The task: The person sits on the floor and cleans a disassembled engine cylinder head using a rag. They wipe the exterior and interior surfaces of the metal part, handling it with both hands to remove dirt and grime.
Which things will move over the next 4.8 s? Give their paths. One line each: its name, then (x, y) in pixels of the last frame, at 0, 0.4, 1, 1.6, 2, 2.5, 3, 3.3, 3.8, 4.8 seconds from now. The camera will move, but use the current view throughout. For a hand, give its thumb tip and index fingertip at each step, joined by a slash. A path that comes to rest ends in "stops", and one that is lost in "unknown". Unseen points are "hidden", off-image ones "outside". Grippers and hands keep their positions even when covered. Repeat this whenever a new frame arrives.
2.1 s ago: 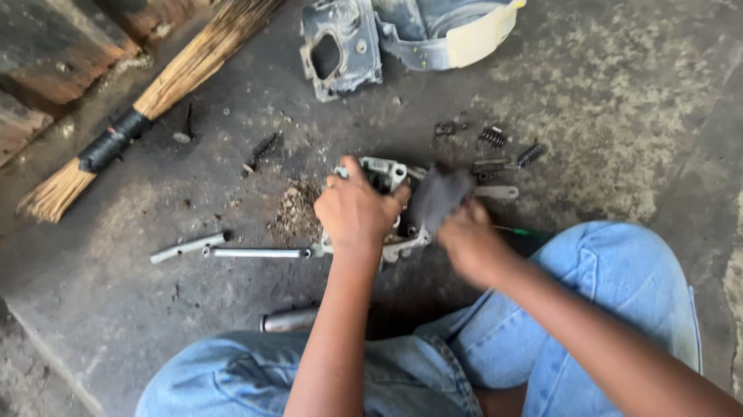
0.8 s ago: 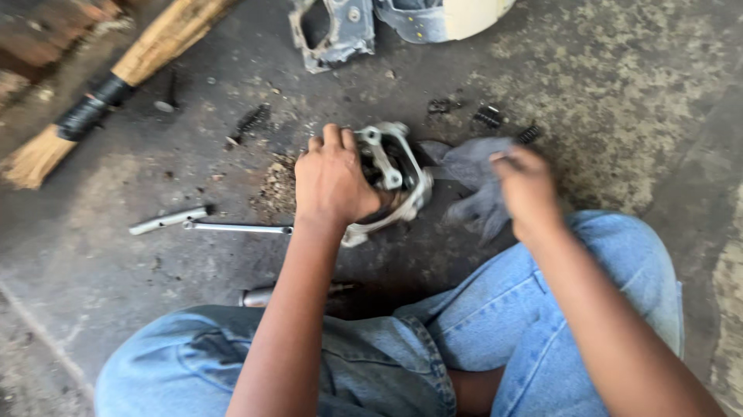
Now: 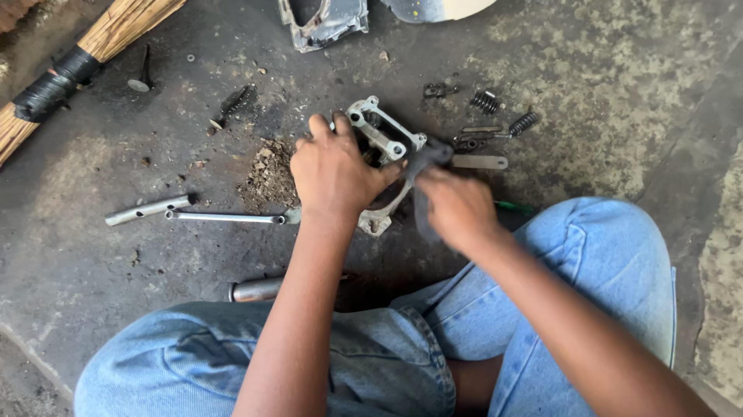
dark grey rag: (427, 180) (419, 188) (402, 206) (402, 204) (405, 205) (444, 210) (439, 211) (443, 220) (426, 258) (426, 258)
small green screwdriver: (506, 206) (506, 206) (506, 206) (506, 206) (506, 206) (506, 206) (506, 206) (506, 206) (502, 205) (467, 182)
right hand: (434, 202)/(413, 182) (423, 219)/(408, 204) (388, 261)/(373, 245) (393, 259)/(377, 246) (408, 257)/(385, 239) (461, 176)/(450, 156) (452, 191)/(440, 171) (457, 265)/(440, 254) (500, 215)/(506, 199) (448, 168)/(454, 189)

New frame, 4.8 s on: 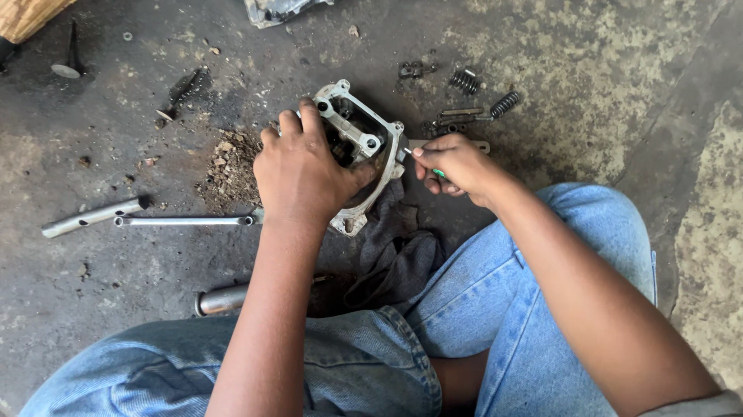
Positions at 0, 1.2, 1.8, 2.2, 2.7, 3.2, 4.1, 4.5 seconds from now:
small green screwdriver: (437, 171) (436, 173) (435, 173) (438, 166) (431, 169) hidden hidden (457, 236)
right hand: (417, 153)/(423, 175) (414, 159)/(425, 176) (415, 156)/(425, 173) (416, 156)/(429, 173) (411, 152)/(426, 170) (431, 146)/(434, 160) (461, 152)/(458, 149) (431, 161)/(432, 140)

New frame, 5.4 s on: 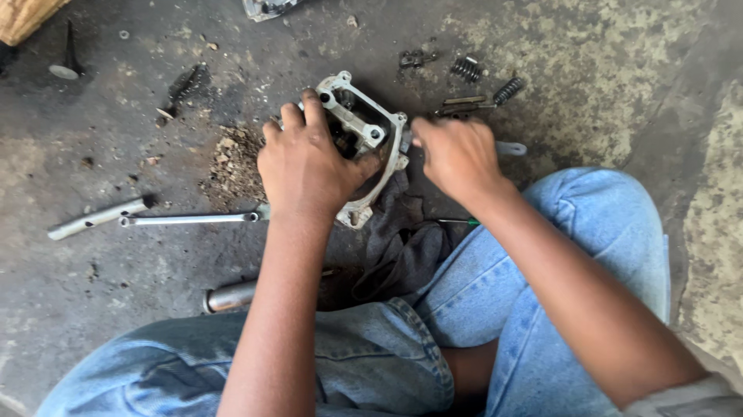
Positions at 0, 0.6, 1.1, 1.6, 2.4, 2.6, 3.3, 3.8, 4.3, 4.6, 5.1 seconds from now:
aluminium engine cylinder head: (344, 151) (342, 154) (341, 155) (338, 155) (339, 155) (342, 156) (338, 157) (336, 156) (329, 166) (324, 169) (316, 166)
flat metal scraper blade: (464, 144) (455, 158) (455, 164) (433, 168) (461, 156) (466, 160) (466, 159) (454, 166) (419, 159) (419, 162) (432, 161)
left hand: (374, 169)/(301, 95) (373, 165)/(301, 93) (374, 168)/(301, 94) (375, 165)/(299, 91) (369, 173)/(298, 98) (370, 179)/(300, 99) (368, 176)/(298, 105) (369, 169)/(299, 102) (333, 190)/(304, 98) (351, 183)/(341, 129) (343, 203)/(325, 103)
right hand: (436, 140)/(424, 135) (432, 152)/(419, 144) (434, 152)/(419, 144) (412, 146)/(417, 150) (413, 153)/(414, 157) (415, 148)/(418, 150) (415, 155)/(411, 150) (414, 155)/(412, 148) (428, 138)/(430, 144) (433, 133)/(430, 136) (432, 129)/(430, 132)

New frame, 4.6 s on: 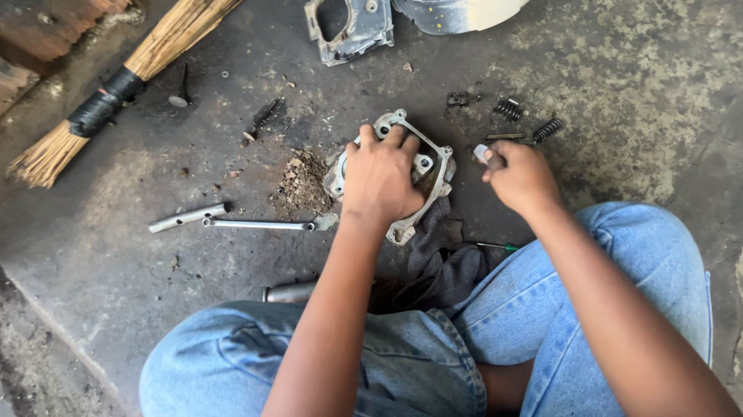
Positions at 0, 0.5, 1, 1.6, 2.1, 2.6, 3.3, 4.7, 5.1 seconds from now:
aluminium engine cylinder head: (390, 177) (383, 175) (389, 167) (403, 172) (406, 167) (404, 170) (399, 173) (405, 165) (405, 170)
flat metal scraper blade: (491, 160) (489, 154) (488, 151) (478, 171) (464, 187) (466, 184) (460, 217) (448, 228) (459, 228)
left hand: (412, 191)/(407, 144) (404, 209)/(396, 121) (431, 174)/(372, 131) (429, 196)/(384, 114) (429, 193)/(384, 113) (428, 193)/(382, 114) (422, 195)/(377, 116) (427, 187)/(381, 113) (427, 187)/(381, 117)
right hand: (489, 153)/(485, 157) (488, 149)/(485, 153) (487, 147)/(485, 151) (477, 169)/(477, 171) (459, 177)/(462, 188) (460, 180)/(461, 189) (436, 194)/(438, 211) (454, 185)/(447, 204) (440, 186)/(441, 205)

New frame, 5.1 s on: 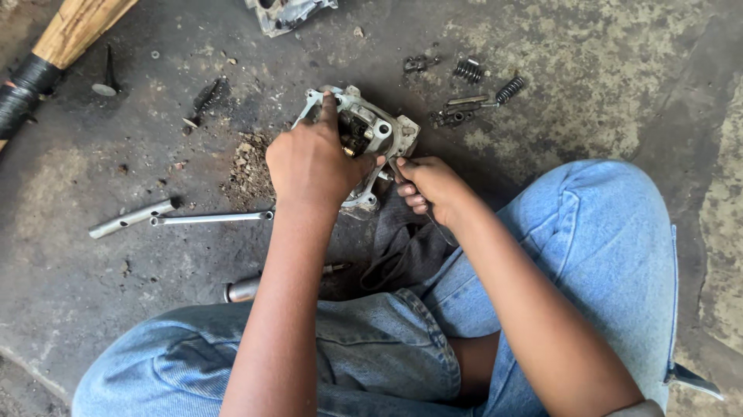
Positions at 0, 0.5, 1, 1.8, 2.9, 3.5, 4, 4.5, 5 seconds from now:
flat metal scraper blade: (424, 204) (452, 168) (427, 202) (413, 202) (409, 173) (430, 202) (424, 206) (415, 170) (428, 148)
left hand: (379, 164)/(321, 90) (379, 161)/(318, 89) (377, 163)/(319, 89) (377, 158)/(318, 95) (375, 161)/(320, 97) (377, 161)/(317, 100) (374, 166)/(316, 104) (377, 171)/(318, 91) (389, 151)/(301, 83)
right hand: (400, 161)/(403, 181) (458, 137)/(447, 147) (413, 163)/(405, 177) (404, 194)/(398, 195) (408, 173)/(407, 179) (408, 168)/(407, 186) (405, 165)/(402, 185) (414, 173)/(415, 174) (426, 140)/(423, 155)

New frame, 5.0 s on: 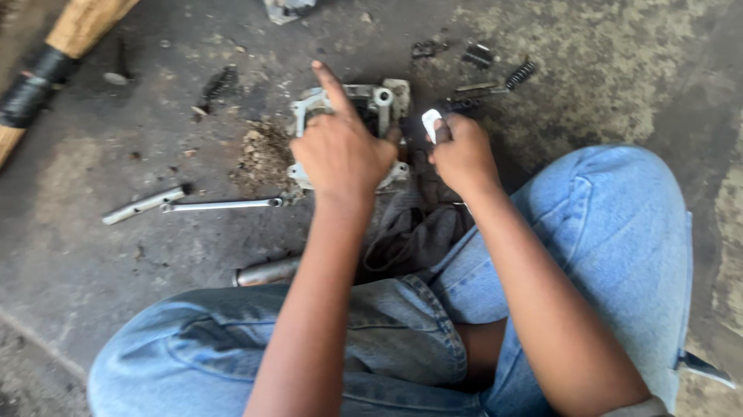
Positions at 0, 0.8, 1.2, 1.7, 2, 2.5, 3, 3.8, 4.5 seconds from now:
flat metal scraper blade: (437, 131) (436, 145) (446, 98) (430, 107) (461, 75) (419, 120) (414, 125) (447, 92) (415, 135)
left hand: (397, 132)/(309, 63) (405, 141)/(332, 65) (399, 143)/(338, 63) (395, 138)/(336, 66) (392, 137)/(335, 63) (388, 132)/(330, 56) (388, 138)/(330, 64) stops
right hand: (435, 123)/(431, 138) (434, 140)/(441, 151) (461, 102)/(459, 108) (456, 102)/(455, 99) (441, 109)/(439, 109) (432, 120)/(434, 120) (436, 112)/(433, 110) (433, 113)/(430, 116) (415, 117)/(423, 127)

